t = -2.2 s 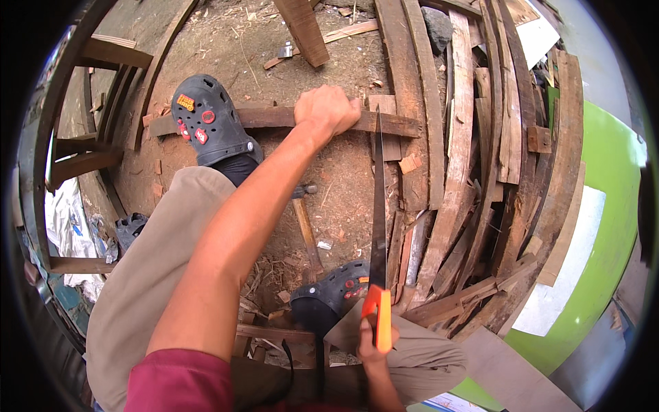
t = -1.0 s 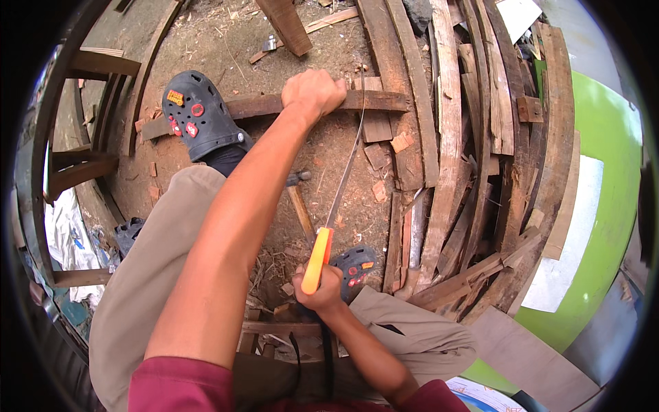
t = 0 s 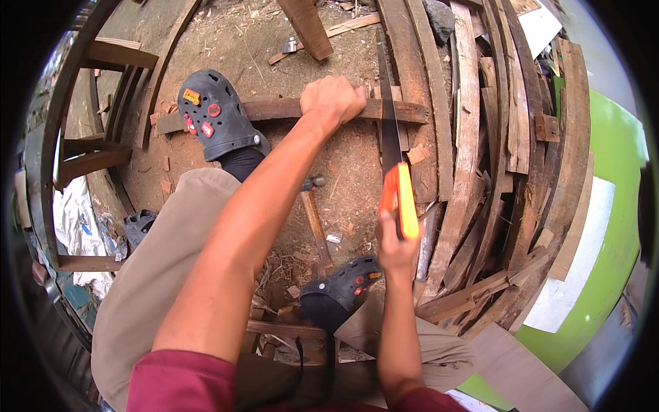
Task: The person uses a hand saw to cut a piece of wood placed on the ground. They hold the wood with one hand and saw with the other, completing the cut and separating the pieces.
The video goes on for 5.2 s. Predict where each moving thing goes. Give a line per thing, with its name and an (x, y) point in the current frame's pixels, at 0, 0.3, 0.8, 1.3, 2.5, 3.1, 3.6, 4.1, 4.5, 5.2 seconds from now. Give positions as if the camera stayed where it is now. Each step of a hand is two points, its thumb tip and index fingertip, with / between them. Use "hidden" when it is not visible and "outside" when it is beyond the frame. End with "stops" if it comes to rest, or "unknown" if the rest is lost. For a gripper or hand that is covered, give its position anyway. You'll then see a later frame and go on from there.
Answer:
hand saw with orange and yellow handle: (391, 146) (383, 226) (390, 234) (393, 201) (437, 289) (437, 284) (428, 274) (424, 268) (411, 219) (379, 156)
wooden plank with one dark painted side: (288, 108) (285, 111) (286, 111) (291, 110) (287, 104) (286, 104) (280, 95) (282, 107) (280, 109) (285, 112)
left hand: (358, 89)/(336, 98) (355, 90)/(333, 100) (357, 91)/(338, 99) (360, 90)/(338, 99) (387, 108)/(377, 79) (379, 147)/(385, 121) (317, 114)/(316, 88) (341, 128)/(338, 92) (367, 115)/(343, 100) (366, 96)/(341, 99)
right hand: (382, 222)/(377, 233) (371, 282)/(369, 274) (376, 289)/(378, 275) (376, 272)/(374, 276) (393, 351)/(390, 357) (394, 336)/(390, 346) (390, 328)/(386, 335) (387, 327)/(386, 336) (378, 293)/(376, 300) (366, 224)/(367, 232)

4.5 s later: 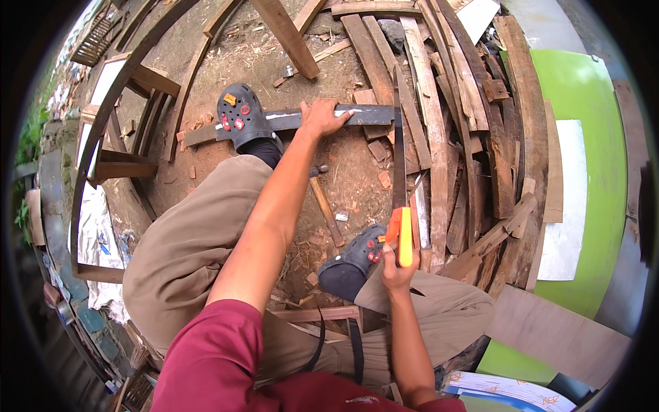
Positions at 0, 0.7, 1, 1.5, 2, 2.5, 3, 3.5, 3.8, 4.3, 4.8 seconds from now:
hand saw with orange and yellow handle: (399, 177) (368, 139) (371, 138) (367, 133) (369, 129) (368, 130) (368, 131) (368, 129) (369, 148) (368, 130) (368, 122)
left hand: (355, 115)/(336, 109) (352, 101)/(334, 108) (360, 115)/(339, 109) (354, 107)/(337, 109) (337, 92)/(332, 94) (349, 97)/(340, 98) (358, 117)/(343, 106) (359, 120)/(344, 108) (358, 120)/(344, 108) (358, 119)/(344, 107) (349, 97)/(340, 109)
right hand: (386, 246)/(386, 254) (366, 192)/(368, 200) (369, 181)/(368, 188) (366, 173)/(365, 182) (371, 169)/(369, 171) (370, 171)/(369, 170) (369, 169)/(367, 174) (369, 172)/(369, 181) (371, 190)/(370, 198) (365, 174)/(365, 180) (369, 162)/(369, 172)

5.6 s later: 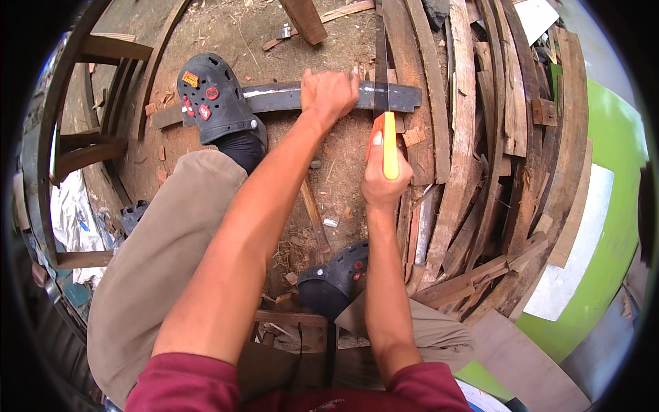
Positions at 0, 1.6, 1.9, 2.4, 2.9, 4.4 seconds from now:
hand saw with orange and yellow handle: (382, 95) (392, 200) (404, 178) (389, 175) (382, 104) (377, 159)
left hand: (356, 76)/(342, 92) (354, 107)/(348, 87) (359, 104)/(318, 86) (354, 105)/(334, 86) (354, 105)/(334, 89) (349, 111)/(328, 97)
right hand: (376, 153)/(371, 162) (369, 288)/(381, 275) (395, 276)/(396, 256) (383, 266)/(386, 261) (380, 176)/(380, 184) (374, 223)/(373, 222)

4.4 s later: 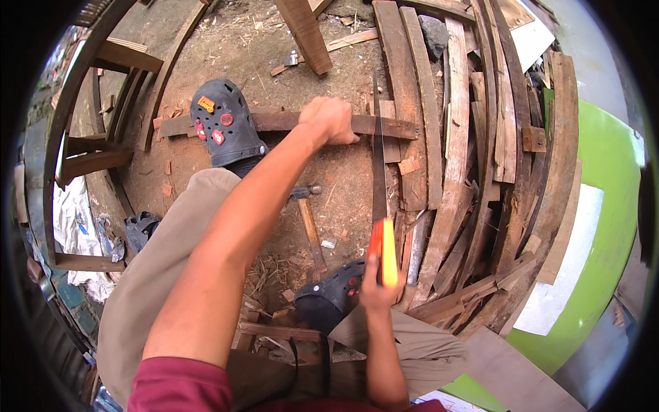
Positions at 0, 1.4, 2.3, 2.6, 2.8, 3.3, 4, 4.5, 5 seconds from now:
hand saw with orange and yellow handle: (379, 187) (376, 222) (367, 185) (387, 162) (391, 140) (379, 225) (394, 108) (385, 132) (381, 170)
wooden plank with one dark painted side: (286, 122) (289, 120) (289, 126) (298, 115) (295, 111) (289, 113) (299, 110) (294, 112) (290, 113)
left hand: (355, 140)/(336, 124) (356, 139)/(339, 124) (341, 163)/(334, 149) (356, 138)/(346, 123) (361, 132)/(344, 115) (362, 133)/(342, 115) (365, 133)/(345, 115) (361, 132)/(340, 115) (358, 132)/(339, 115)
right hand: (372, 248)/(371, 247) (369, 281)/(369, 271) (339, 244)/(337, 246) (360, 224)/(361, 228) (378, 197)/(376, 211) (365, 282)/(364, 279) (377, 173)/(376, 192) (371, 200)/(371, 219) (370, 231)/(368, 240)

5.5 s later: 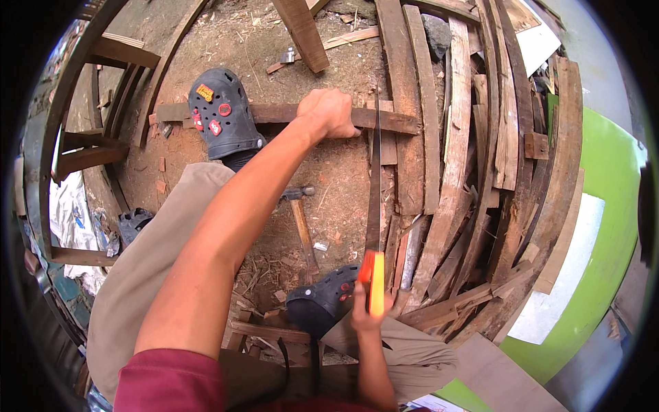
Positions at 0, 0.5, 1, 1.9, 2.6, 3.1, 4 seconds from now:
hand saw with orange and yellow handle: (374, 211) (369, 231) (375, 233) (368, 229) (383, 110) (381, 127) (381, 129)
right hand: (362, 267)/(361, 268) (353, 286)/(353, 285) (362, 295)/(364, 281) (352, 281)/(352, 281) (364, 185)/(363, 203) (367, 200)/(366, 217) (362, 207)/(361, 222)

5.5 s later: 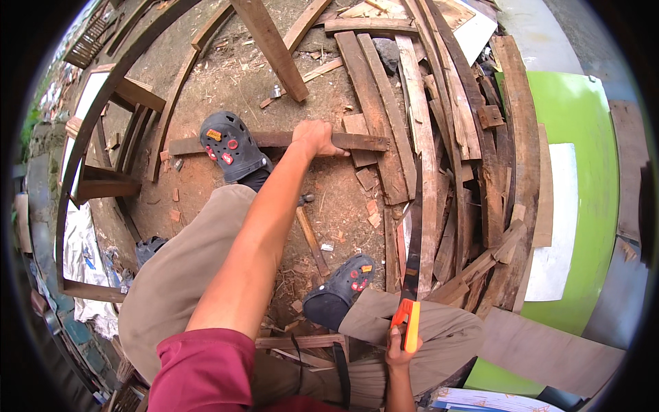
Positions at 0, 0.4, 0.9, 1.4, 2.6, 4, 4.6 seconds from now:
hand saw with orange and yellow handle: (414, 257) (395, 256) (393, 252) (389, 246) (359, 177) (356, 122) (356, 183)
left hand: (345, 155)/(322, 135) (332, 150)/(326, 120) (341, 136)/(322, 111) (341, 148)/(328, 123) (338, 119)/(322, 127) stops
right hand: (392, 331)/(390, 336) (383, 325)/(382, 332) (379, 324)/(379, 328) (378, 318)/(377, 322) (358, 247)/(359, 259) (353, 175)/(354, 191) (352, 234)/(354, 241)

